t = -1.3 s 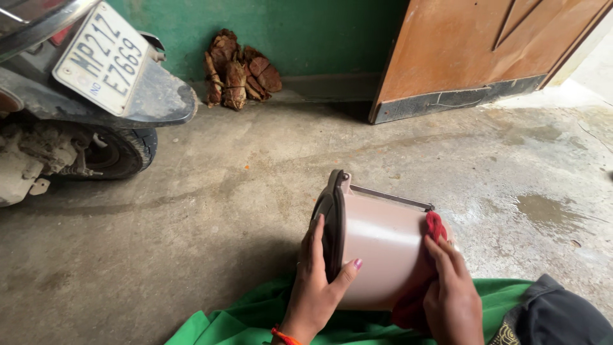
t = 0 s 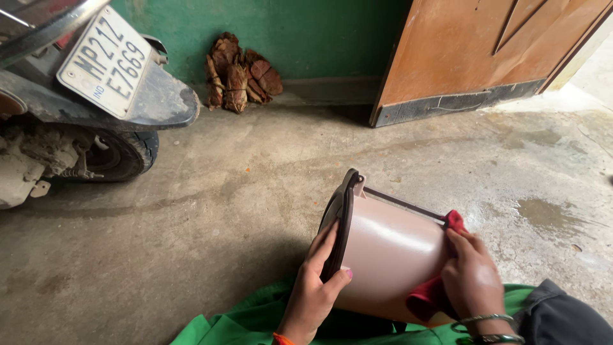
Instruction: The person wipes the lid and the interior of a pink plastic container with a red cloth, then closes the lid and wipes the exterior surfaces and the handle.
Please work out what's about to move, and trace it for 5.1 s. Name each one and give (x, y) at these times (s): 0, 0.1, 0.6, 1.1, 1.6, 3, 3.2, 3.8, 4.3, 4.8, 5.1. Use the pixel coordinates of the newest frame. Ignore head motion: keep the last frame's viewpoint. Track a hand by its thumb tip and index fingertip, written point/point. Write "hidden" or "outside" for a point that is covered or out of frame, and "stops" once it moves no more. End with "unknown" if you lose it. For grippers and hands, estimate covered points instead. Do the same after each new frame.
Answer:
pink plastic bin with dark lid: (393, 254) (391, 255) (393, 261) (394, 258) (395, 259) (392, 258) (392, 257) (359, 254) (359, 257) (352, 255) (353, 255)
red cloth: (441, 270) (422, 269) (374, 246) (368, 248) (394, 271) (401, 235) (403, 238) (361, 252) (333, 255) (370, 262) (378, 267)
left hand: (347, 272)/(342, 220) (348, 273)/(341, 221) (342, 279)/(340, 223) (345, 265)/(334, 220) (349, 264)/(336, 220) (350, 265)/(337, 223) (351, 262)/(335, 227) (327, 251)/(290, 215) (307, 235)/(288, 214) (304, 238)/(290, 205) (303, 236)/(287, 203)
right hand: (456, 256)/(447, 225) (431, 246)/(423, 221) (364, 219)/(357, 202) (358, 248)/(363, 229) (402, 281)/(401, 269) (404, 199)/(406, 192) (406, 201)/(405, 195) (367, 210)/(366, 192) (351, 232)/(335, 192) (389, 239)/(378, 205) (394, 233)/(389, 199)

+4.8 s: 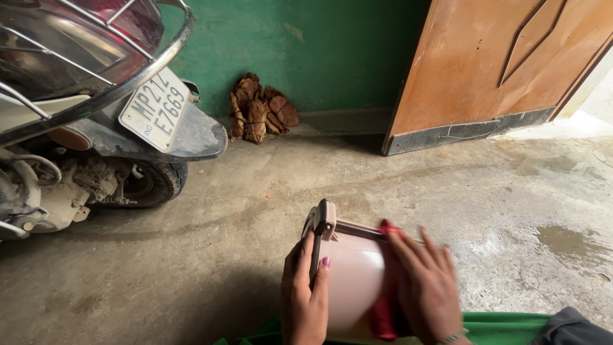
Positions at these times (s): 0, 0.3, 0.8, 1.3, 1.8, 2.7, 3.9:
red cloth: (387, 286) (395, 291) (356, 283) (364, 287) (407, 294) (340, 261) (344, 278)
right hand: (404, 264)/(393, 231) (409, 257)/(403, 224) (366, 262)/(340, 235) (376, 255)/(365, 242) (423, 266)/(419, 253) (337, 225)/(322, 196) (330, 272)/(322, 234)

